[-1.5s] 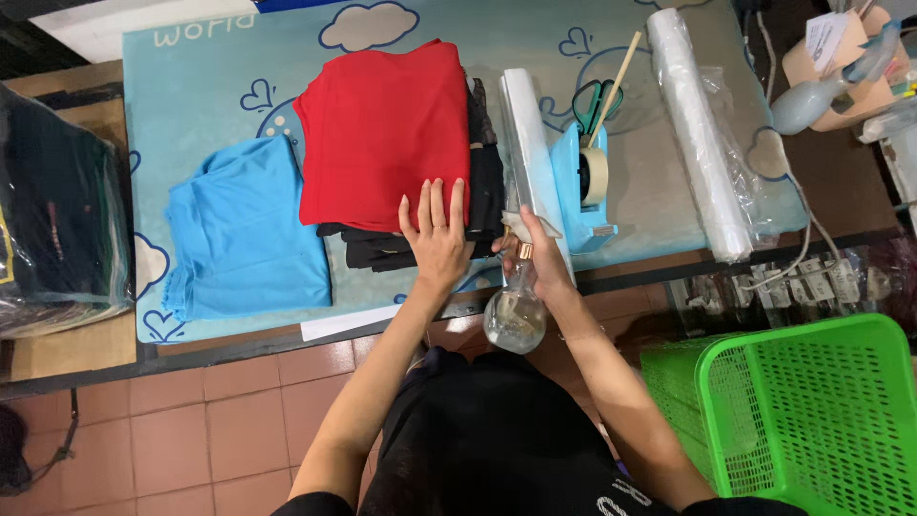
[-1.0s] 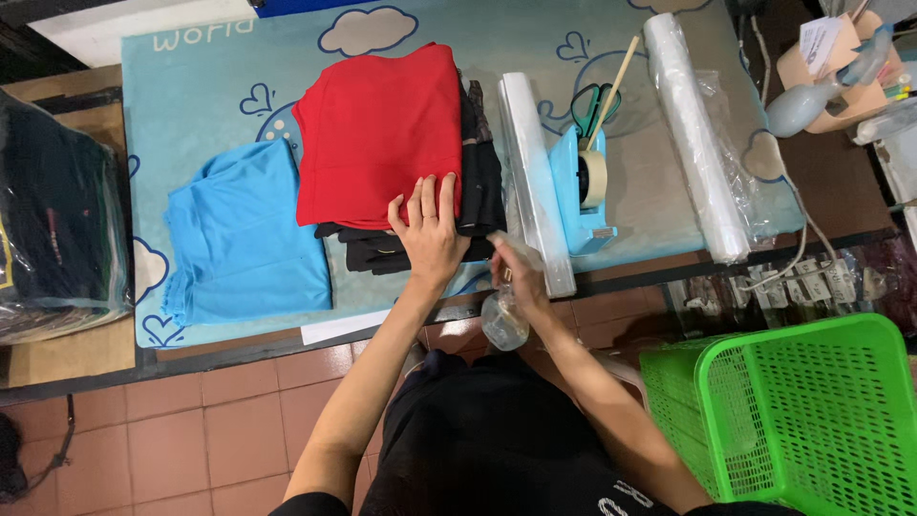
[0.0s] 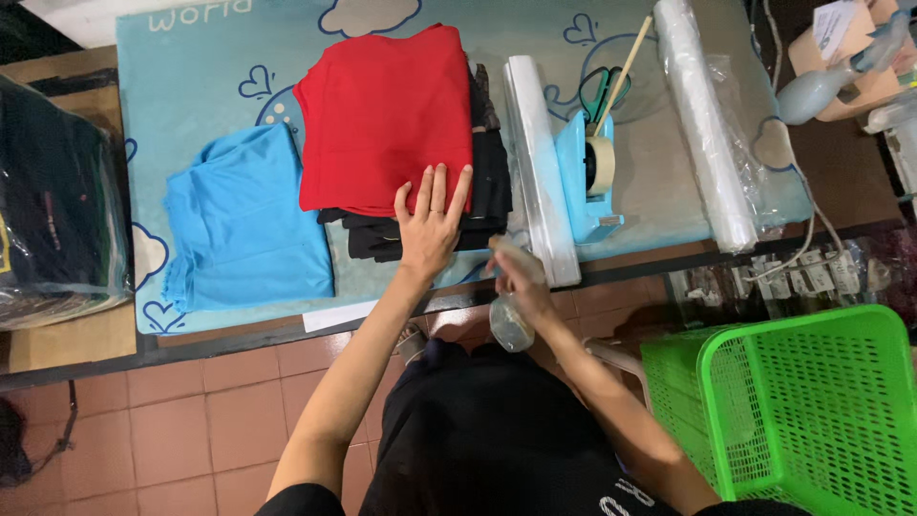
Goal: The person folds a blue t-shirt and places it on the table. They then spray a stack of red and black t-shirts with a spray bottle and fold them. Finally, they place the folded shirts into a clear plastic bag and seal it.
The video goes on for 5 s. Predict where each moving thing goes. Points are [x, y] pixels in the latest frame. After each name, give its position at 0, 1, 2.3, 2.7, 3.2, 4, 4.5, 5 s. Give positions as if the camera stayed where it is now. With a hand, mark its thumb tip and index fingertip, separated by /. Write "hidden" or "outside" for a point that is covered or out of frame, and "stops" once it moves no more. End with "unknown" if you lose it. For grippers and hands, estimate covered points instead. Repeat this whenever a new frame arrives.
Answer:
clear spray bottle: [510, 312] [504, 294] [660, 179] stops
stack of folded red and black shirts: [391, 132] [391, 132] [391, 132] [388, 128] [397, 134] [404, 146] [416, 148] [422, 151]
left hand: [448, 208]/[471, 177] [513, 336]/[504, 287] [348, 192]/[333, 178] [323, 180]/[309, 192] [355, 196]/[305, 185] [377, 152]/[327, 132] [360, 165]/[347, 190] [366, 163]/[385, 190]
right hand: [496, 257]/[486, 274] [512, 250]/[490, 246] [624, 220]/[641, 234] [452, 160]/[478, 172] [493, 163]/[517, 164] [460, 146]/[487, 116] [468, 143]/[491, 172] [469, 144]/[486, 175]

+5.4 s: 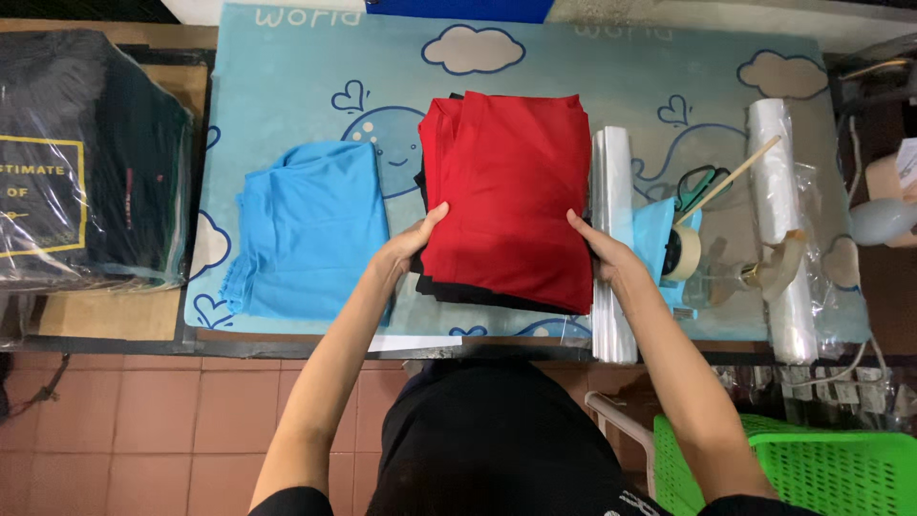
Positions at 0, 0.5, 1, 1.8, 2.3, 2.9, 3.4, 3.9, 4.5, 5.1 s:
stack of folded red and black shirts: [506, 201] [510, 198] [516, 202] [514, 202] [512, 211] [508, 208] [450, 171] [272, 191] [287, 219] [277, 219]
left hand: [455, 199]/[453, 220] [417, 309]/[453, 315] [472, 287]/[490, 300] [494, 288]/[483, 267] [517, 284]/[488, 280] [492, 280]/[467, 278] [441, 274]/[421, 257] [267, 281]/[283, 265] [295, 303]/[302, 292] [271, 298]/[272, 302]
right hand: [563, 209]/[563, 234] [526, 118]/[502, 80] [510, 146]/[505, 150] [507, 150]/[500, 157] [504, 156]/[500, 158] [506, 147]/[504, 160] [455, 90]/[448, 106] [263, 86]/[272, 96] [262, 147]/[294, 165] [266, 147]/[301, 164]

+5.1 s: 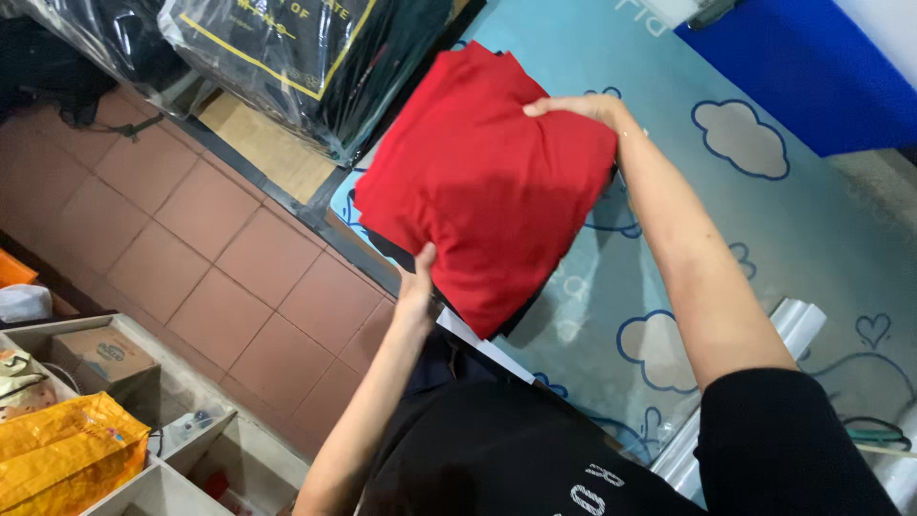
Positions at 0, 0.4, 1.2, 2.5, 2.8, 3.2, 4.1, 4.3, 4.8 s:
stack of folded red and black shirts: [484, 186] [491, 190] [606, 251] [681, 333] [678, 329] [684, 336] [669, 319] [679, 315] [679, 324]
left hand: [429, 250]/[412, 240] [434, 260]/[408, 263] [547, 183]/[530, 214] [654, 243]/[664, 196] [549, 248]/[557, 241] [557, 272]/[563, 263] [568, 232]/[594, 232] [559, 220]/[597, 222] [592, 235]/[598, 227]
right hand: [525, 116]/[527, 141] [529, 112]/[526, 133] [673, 296]/[650, 306] [689, 284]/[729, 255] [695, 293]/[736, 264] [631, 282]/[667, 249] [549, 262]/[602, 211] [588, 258]/[629, 213] [583, 269]/[631, 228]

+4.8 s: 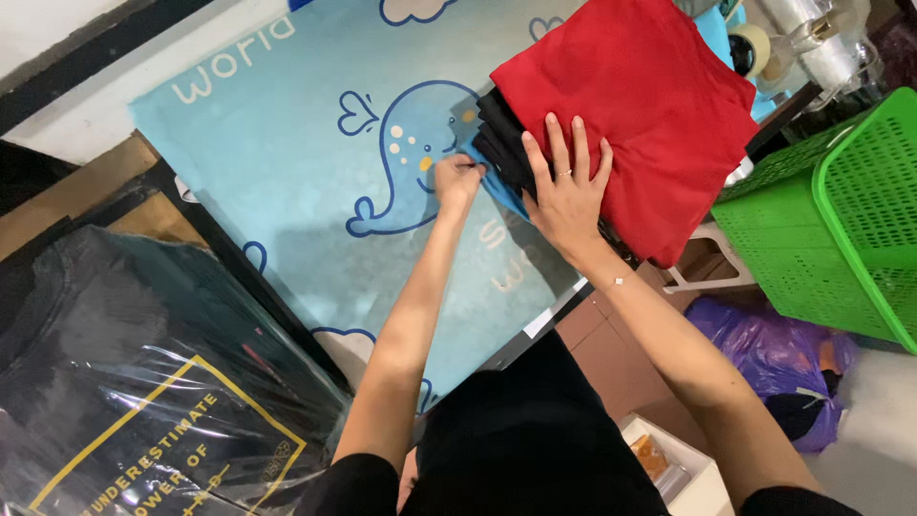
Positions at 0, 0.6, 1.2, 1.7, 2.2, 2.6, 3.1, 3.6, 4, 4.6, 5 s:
stack of folded red and black shirts: [626, 122] [621, 122] [633, 115] [632, 112] [635, 110] [640, 108] [643, 107] [630, 112] [634, 110] [626, 117] [640, 108]
folded blue t-shirt: [497, 186] [500, 195] [500, 184] [509, 188] [514, 191] [517, 197] [518, 193] [509, 194] [513, 197] [485, 179] [482, 169]
left hand: [490, 166]/[482, 156] [475, 156]/[476, 144] [502, 140]/[503, 146] [496, 150]/[488, 152] [480, 153]/[479, 141] [499, 135]/[509, 120] [533, 128]/[531, 117] [502, 161]/[495, 148] [497, 159]/[490, 146] [482, 199]/[461, 191] [514, 201]/[500, 203]
right hand: [534, 189]/[526, 139] [529, 191]/[521, 142] [533, 173]/[519, 125] [546, 186]/[532, 123] [550, 185]/[548, 117] [550, 184]/[557, 115] [555, 180]/[564, 111] [543, 193]/[535, 134] [546, 191]/[547, 128] [694, 125]/[713, 88] [709, 51]/[683, 68]

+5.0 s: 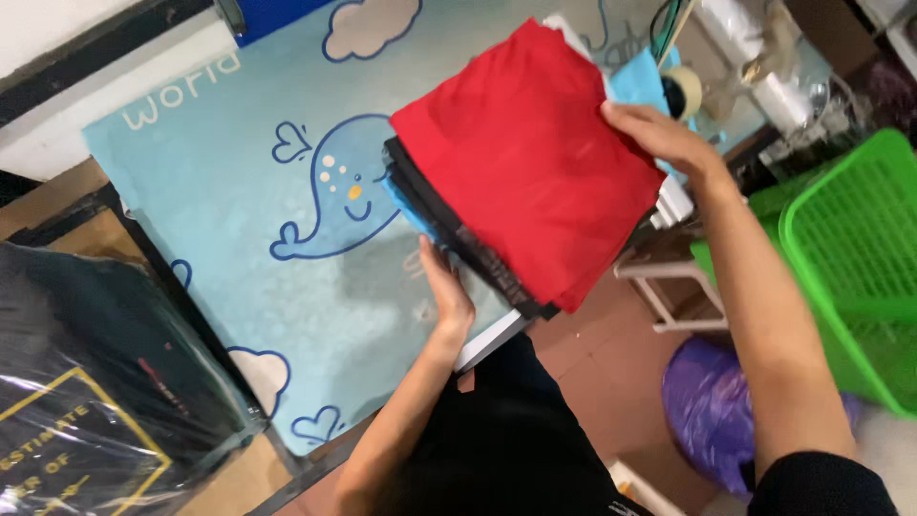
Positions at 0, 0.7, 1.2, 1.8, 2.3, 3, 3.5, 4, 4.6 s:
stack of folded red and black shirts: [526, 165] [533, 189] [524, 193] stops
flat folded roll of clear plastic bags: [671, 201] [671, 201] [671, 201] [635, 109] outside [433, 47] [419, 36] [420, 21] outside
left hand: [421, 245]/[426, 244] [548, 192]/[498, 151] [603, 138]/[583, 87] [612, 144]/[591, 89] [583, 108]/[555, 70] [360, 141]/[334, 153] [364, 135]/[359, 162] [356, 143]/[346, 134] [307, 144]/[333, 145]
right hand: [590, 114]/[584, 126] [592, 109]/[560, 139] [591, 126]/[568, 127] [616, 167]/[625, 124] [644, 83]/[640, 25] [456, 43]/[420, 30] [479, 67]/[478, 69] [471, 44]/[477, 48] [504, 25]/[502, 25]

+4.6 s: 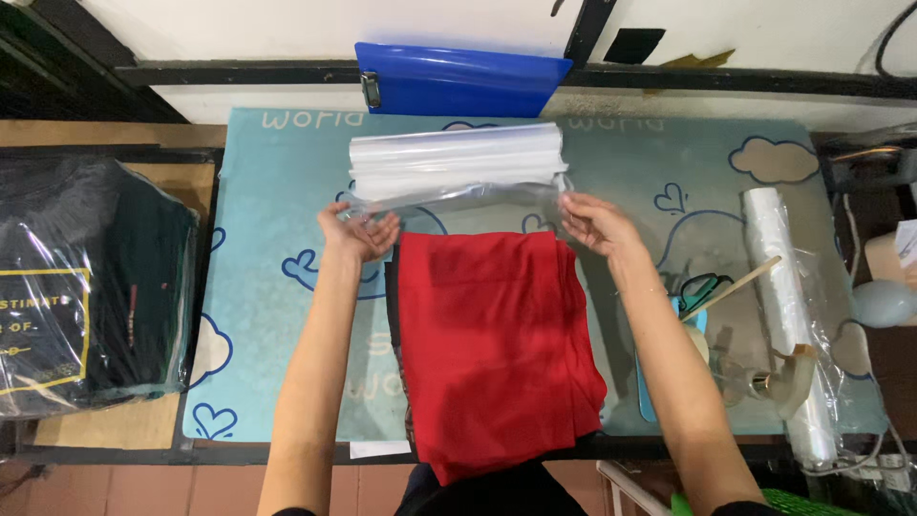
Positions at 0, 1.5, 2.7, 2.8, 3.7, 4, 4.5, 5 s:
flat folded roll of clear plastic bags: [457, 166] [460, 166] [457, 172] [457, 171] [457, 173] [458, 174] [458, 177] [458, 190]
left hand: [351, 206]/[378, 213] [358, 184]/[349, 187] [369, 239]/[389, 258] [375, 243]/[390, 257] [364, 243]/[391, 254] [371, 237]/[396, 247] [400, 261]/[384, 258] [392, 278]/[386, 276]
right hand: [560, 203]/[562, 200] [582, 180]/[577, 210] [544, 212]/[526, 230] [546, 214]/[527, 230] [530, 225]/[523, 226] [512, 248]/[515, 235] [524, 242]/[543, 233] [519, 257]/[519, 254]

